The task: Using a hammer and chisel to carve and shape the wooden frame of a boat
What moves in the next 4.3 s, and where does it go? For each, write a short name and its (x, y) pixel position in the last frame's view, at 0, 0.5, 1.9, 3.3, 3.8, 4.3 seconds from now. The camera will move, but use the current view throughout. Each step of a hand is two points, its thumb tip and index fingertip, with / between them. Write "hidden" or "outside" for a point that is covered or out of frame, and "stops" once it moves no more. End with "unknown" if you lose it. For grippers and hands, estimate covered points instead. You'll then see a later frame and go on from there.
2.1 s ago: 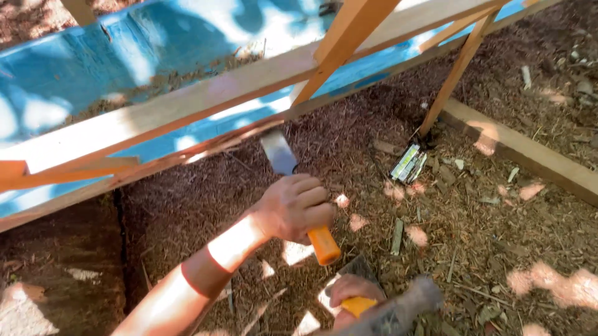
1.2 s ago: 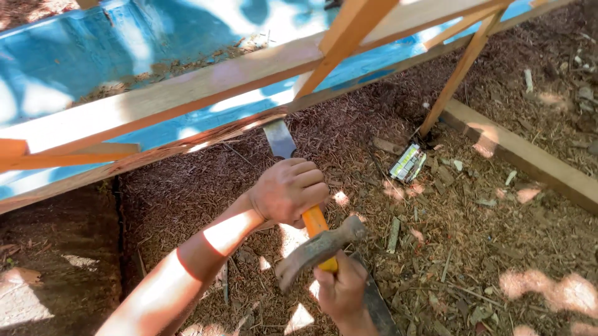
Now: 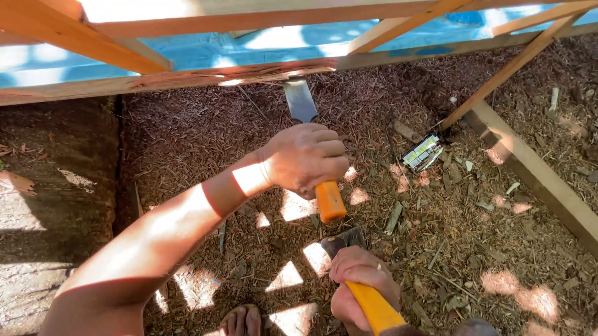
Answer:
orange-handled chisel: (314, 150) (322, 146) (300, 156) (291, 134) (267, 124) (168, 220)
claw hammer with yellow and black handle: (377, 310) (382, 300) (344, 261) (351, 238) (329, 246) (329, 249)
long pale wood splinter: (276, 75) (276, 75) (276, 75) (276, 75) (277, 86) (193, 175)
left hand: (339, 171)/(334, 168) (339, 174)/(336, 167) (324, 173)/(318, 174) (327, 139)/(335, 119) (287, 110)/(305, 76) (207, 198)/(226, 179)
right hand: (362, 322)/(345, 276) (371, 318)/(346, 275) (326, 255)/(331, 249) (348, 240)/(337, 262) (323, 248)/(321, 267) (323, 247)/(322, 271)

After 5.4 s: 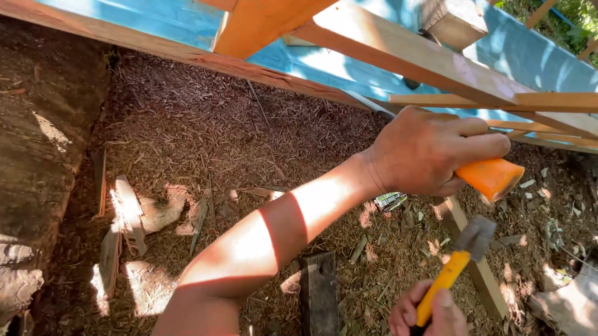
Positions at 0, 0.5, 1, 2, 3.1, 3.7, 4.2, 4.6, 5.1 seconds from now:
orange-handled chisel: (432, 146) (425, 142) (429, 138) (423, 146) (419, 141) (421, 140) (403, 131) (408, 143) (393, 136)
claw hammer with yellow and black handle: (443, 285) (448, 273) (456, 255) (513, 323) (492, 329) (478, 295) (443, 242) (482, 286) (432, 233)
left hand: (465, 165)/(498, 150) (458, 159)/(490, 140) (458, 152)/(488, 132) (466, 161)/(485, 151) (462, 154)/(479, 145) (457, 151)/(484, 138) (442, 156)/(453, 140) (452, 170)/(468, 154) (432, 164)/(445, 150)

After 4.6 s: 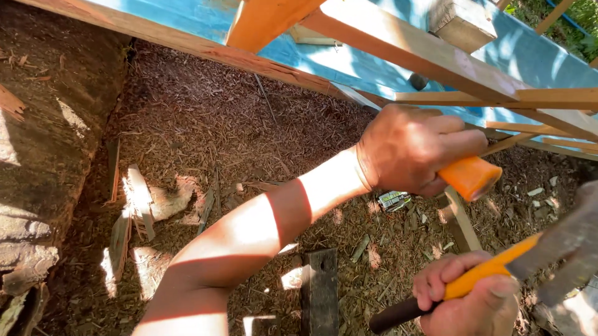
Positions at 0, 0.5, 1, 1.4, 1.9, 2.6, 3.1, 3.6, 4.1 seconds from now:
orange-handled chisel: (413, 137) (399, 130) (405, 116) (398, 109) (399, 104) (394, 145) (427, 135) (429, 129) (423, 129)
claw hammer with yellow and black handle: (481, 274) (435, 228) (451, 224) (444, 210) (457, 217) (484, 265) (540, 330) (456, 235) (458, 233)
left hand: (455, 164)/(472, 148) (436, 159)/(449, 143) (436, 145)/(453, 118) (435, 122)/(460, 108) (449, 125)/(441, 110) (446, 186)/(438, 172) (474, 161)/(482, 144) (477, 153)/(479, 138) (471, 154)/(475, 137)
right hand: (507, 292)/(449, 279) (420, 251)/(412, 257) (460, 227)/(417, 249) (433, 226)/(410, 252) (465, 232)/(425, 259) (512, 272)/(452, 275) (580, 334)/(529, 322) (471, 241)/(427, 258) (469, 241)/(425, 256)

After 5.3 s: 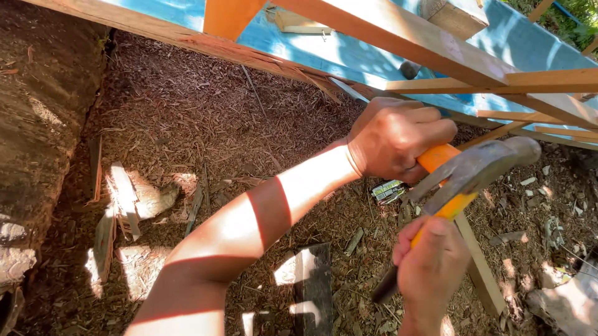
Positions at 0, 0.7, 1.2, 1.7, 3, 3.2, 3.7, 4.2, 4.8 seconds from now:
orange-handled chisel: (394, 125) (403, 136) (394, 111) (392, 107) (442, 130) (442, 130) (437, 132) (439, 129) (450, 129)
claw hammer with yellow and black handle: (437, 219) (473, 253) (436, 210) (439, 210) (518, 319) (512, 317) (501, 310) (496, 310) (478, 235)
left hand: (429, 160)/(437, 139) (450, 169)/(446, 149) (434, 139)/(431, 126) (446, 134)/(454, 102) (480, 150)/(503, 132) (475, 154)/(494, 132) (475, 159)/(495, 136) (475, 152)/(499, 128) (485, 146)/(500, 124)
right hand: (448, 225)/(404, 246) (487, 256)/(440, 267) (442, 222)/(404, 249) (440, 220)/(407, 244) (576, 310)/(511, 316) (574, 319)/(503, 314) (545, 312)/(493, 304) (545, 313)/(488, 302) (488, 238)/(458, 254)

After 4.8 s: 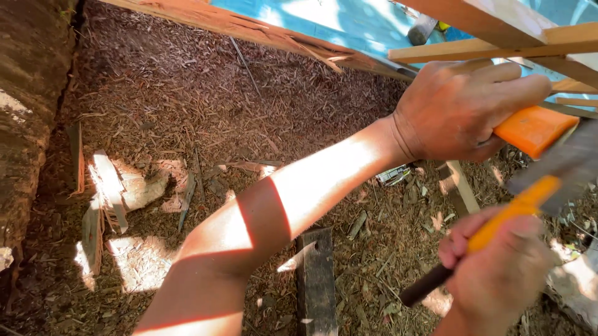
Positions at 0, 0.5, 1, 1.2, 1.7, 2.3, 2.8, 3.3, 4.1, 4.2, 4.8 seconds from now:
orange-handled chisel: (470, 100) (448, 96) (446, 96) (443, 101) (443, 87) (432, 86) (389, 128) (420, 97) (420, 125) (450, 121) (470, 103)
claw hammer with yellow and black handle: (500, 224) (496, 231) (541, 309) (470, 237) (464, 221) (487, 220) (471, 233) (496, 247) (528, 264) (562, 280) (528, 318)
left hand: (513, 119)/(536, 91) (497, 130)/(518, 108) (494, 118)/(509, 102) (491, 123)/(503, 107) (479, 112)/(499, 86) (488, 97)/(483, 82) (442, 165)/(425, 155) (470, 126)/(467, 105) (469, 162)/(471, 148) (510, 153)/(506, 141) (514, 114)/(538, 95)
right hand: (513, 230)/(473, 244) (529, 236)/(464, 249) (545, 325)/(549, 295) (521, 266)/(453, 251) (535, 226)/(505, 249) (507, 217)/(461, 239) (493, 233)/(439, 250) (517, 254)/(454, 252) (568, 270)/(489, 270) outside/(521, 285) (558, 306)/(546, 306)

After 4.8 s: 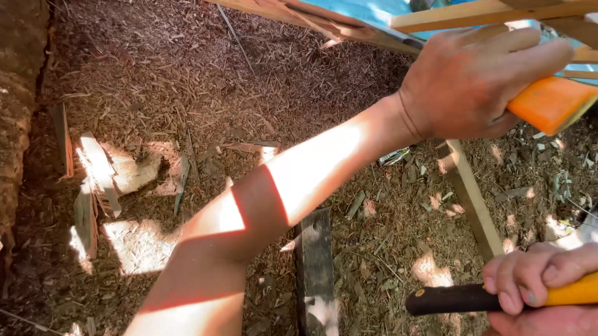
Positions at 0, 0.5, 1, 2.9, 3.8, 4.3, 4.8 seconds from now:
orange-handled chisel: (481, 71) (477, 77) (468, 74) (465, 51) (498, 63) (488, 45) (467, 48)
claw hammer with yellow and black handle: (533, 294) (511, 267) (527, 268) (522, 203) (597, 290) (534, 151) (525, 160)
left hand: (528, 82)/(559, 58) (513, 103)/(563, 55) (515, 88)/(546, 67) (535, 79)/(540, 32) (540, 98)/(574, 61) (552, 67)/(542, 45) (547, 84)/(517, 61)
right hand: (564, 282)/(552, 283) (525, 250)/(541, 258) (539, 282)/(562, 286) (580, 202)/(496, 209) outside (534, 159)/(479, 191) (519, 171)/(471, 213)

